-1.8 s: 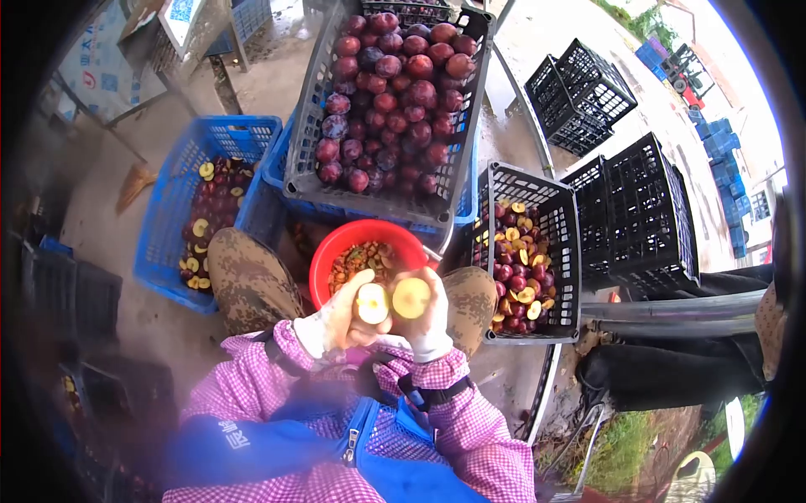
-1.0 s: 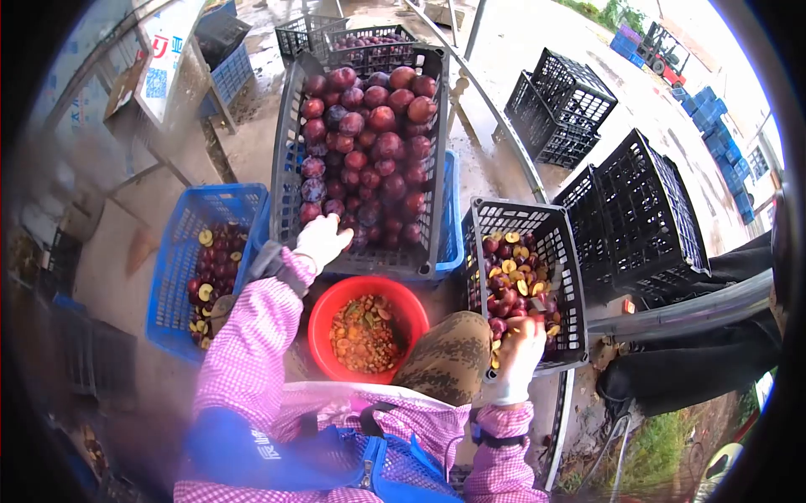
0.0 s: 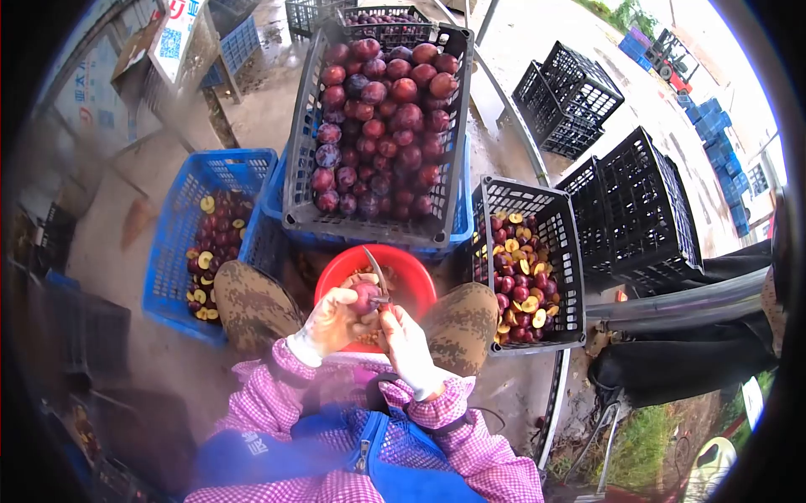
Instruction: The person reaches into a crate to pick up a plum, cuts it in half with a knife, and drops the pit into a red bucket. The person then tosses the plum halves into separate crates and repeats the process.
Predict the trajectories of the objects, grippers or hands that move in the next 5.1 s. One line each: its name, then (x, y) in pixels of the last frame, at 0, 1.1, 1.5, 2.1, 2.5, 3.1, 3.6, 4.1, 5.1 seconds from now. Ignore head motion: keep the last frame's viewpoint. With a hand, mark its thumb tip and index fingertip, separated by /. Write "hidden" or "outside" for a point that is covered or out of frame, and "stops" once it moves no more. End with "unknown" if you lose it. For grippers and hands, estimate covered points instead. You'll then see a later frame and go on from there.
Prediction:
curved knife with red handle: (382, 289) (370, 309) (383, 298) (377, 309) (370, 320) (380, 326) (380, 328) (370, 319) (397, 268)
left hand: (347, 275)/(374, 275) (351, 281)/(365, 286) (339, 272)/(369, 284) (342, 280)/(370, 290) (350, 274)/(377, 290) (343, 278)/(374, 281) (361, 299)/(373, 286) (355, 281)/(369, 268) (370, 300)/(374, 285)
right hand: (383, 307)/(373, 315) (374, 320)/(364, 342) (382, 315)/(378, 323) (375, 324)/(380, 324) (381, 329)/(378, 356) (379, 339)/(387, 336) (375, 335)/(381, 329) (369, 330)/(375, 319) (390, 283)/(397, 280)

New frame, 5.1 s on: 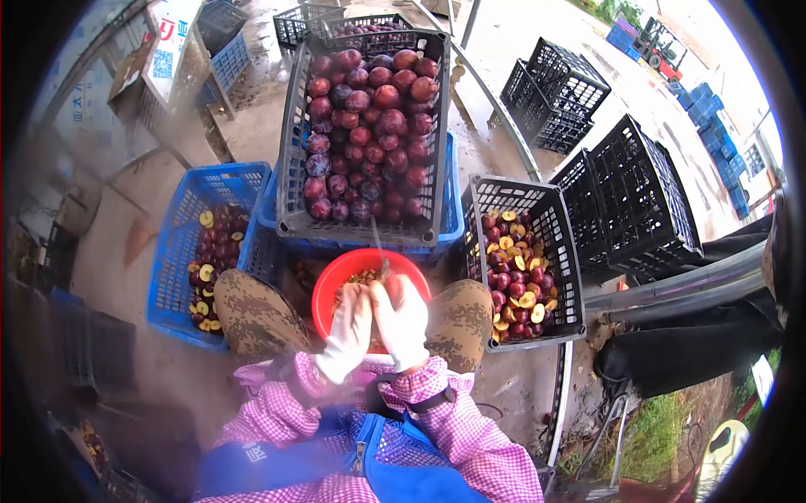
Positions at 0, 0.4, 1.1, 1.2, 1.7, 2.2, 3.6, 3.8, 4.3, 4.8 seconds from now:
curved knife with red handle: (384, 265) (343, 320) (545, 266) (567, 265) (460, 285) (418, 276) (378, 307) (375, 323) stops
red plum: (365, 292) (308, 271) (217, 232) (195, 216) hidden hidden hidden hidden hidden hidden
purple plum: hidden hidden hidden hidden hidden (354, 240) (363, 309) (355, 303) stops
left hand: (361, 299)/(365, 284) (353, 302)/(370, 331) (208, 237)/(252, 214) (217, 210)/(259, 196) (342, 209)/(337, 190) (353, 253)/(349, 217) (358, 324)/(362, 289) (352, 317)/(360, 282) (354, 312)/(345, 266) (363, 318)/(346, 271)
right hand: (378, 281)/(385, 278) (356, 322)/(371, 315) (527, 260)/(526, 260) (543, 261)/(540, 261) (447, 294)/(443, 296) (414, 287)/(401, 292) (378, 316)/(376, 335) (391, 323)/(385, 357) (380, 336)/(389, 336) (379, 335)/(382, 337)

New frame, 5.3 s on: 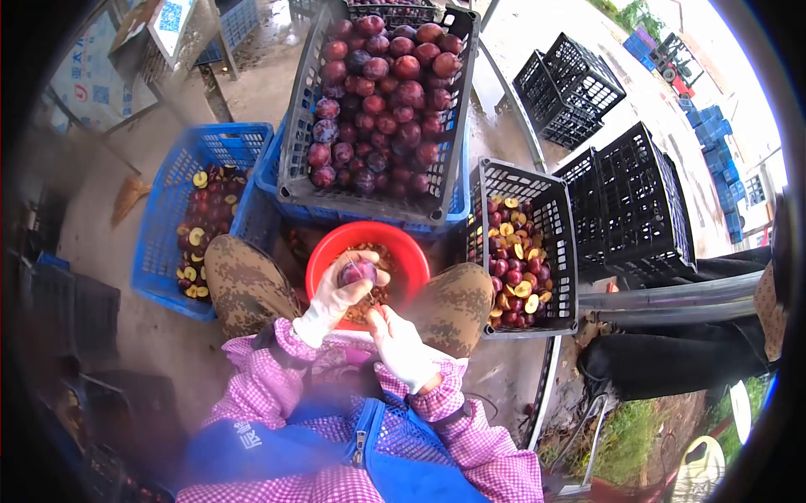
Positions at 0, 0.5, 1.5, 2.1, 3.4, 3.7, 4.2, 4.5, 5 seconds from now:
curved knife with red handle: (373, 299) (365, 291) (359, 288) (369, 289) (454, 254) (496, 257) (429, 159) (553, 258) (497, 261)
purple plum: (358, 273) (361, 268) (355, 262) (369, 262) (388, 300) (360, 271) (440, 242) (492, 222) hidden
yellow-fleshed plum half: hidden hidden hidden hidden (423, 294) (469, 289) (299, 192) hidden hidden
left hand: (360, 266)/(374, 258) (346, 248)/(374, 249) (350, 255)/(357, 245) (347, 246)/(382, 254) (383, 265)/(397, 303) (351, 240)/(377, 262) (357, 245)/(383, 252) (452, 205)/(442, 175) (382, 178)/(354, 153)
right hand: (368, 310)/(371, 309) (360, 301)/(364, 300) (357, 296)/(363, 293) (365, 299)/(374, 299) (439, 266)/(420, 268) (488, 263)/(467, 264) (399, 190)/(387, 173) (524, 253)/(510, 244) (482, 300)/(487, 282)

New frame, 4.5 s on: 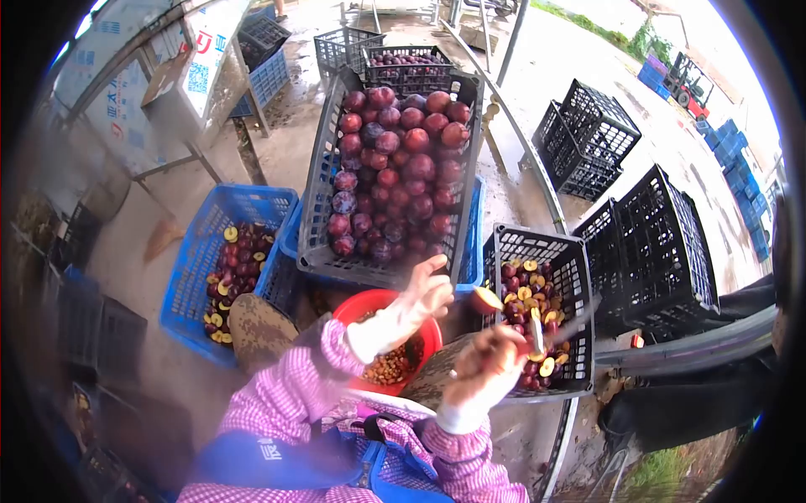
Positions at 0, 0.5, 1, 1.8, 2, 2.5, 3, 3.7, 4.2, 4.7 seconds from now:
curved knife with red handle: (539, 337) (491, 337) (457, 335) (367, 365) (369, 368) (367, 373) (379, 373) (375, 366) (366, 357) (369, 359)
dark purple plum: hidden hidden (383, 253) (354, 355) (354, 358) (360, 353) (353, 346) (360, 346) (357, 340) (363, 337)
left hand: (443, 288)/(441, 254) (399, 247)/(373, 222) (383, 266)/(383, 230) (362, 371)/(358, 335) (364, 371)/(357, 337) (367, 369)/(365, 329) (351, 355)/(360, 326) (362, 345)/(367, 327) (370, 342)/(370, 318) (355, 327)/(375, 319)
right hand: (510, 333)/(497, 324) (486, 369)/(493, 351) (454, 345)/(440, 348) (362, 370)/(373, 371) (364, 372)/(376, 372) (378, 380)/(369, 408) (379, 386)/(388, 387) (370, 376)/(380, 369) (360, 372)/(371, 370) (364, 367)/(374, 364)

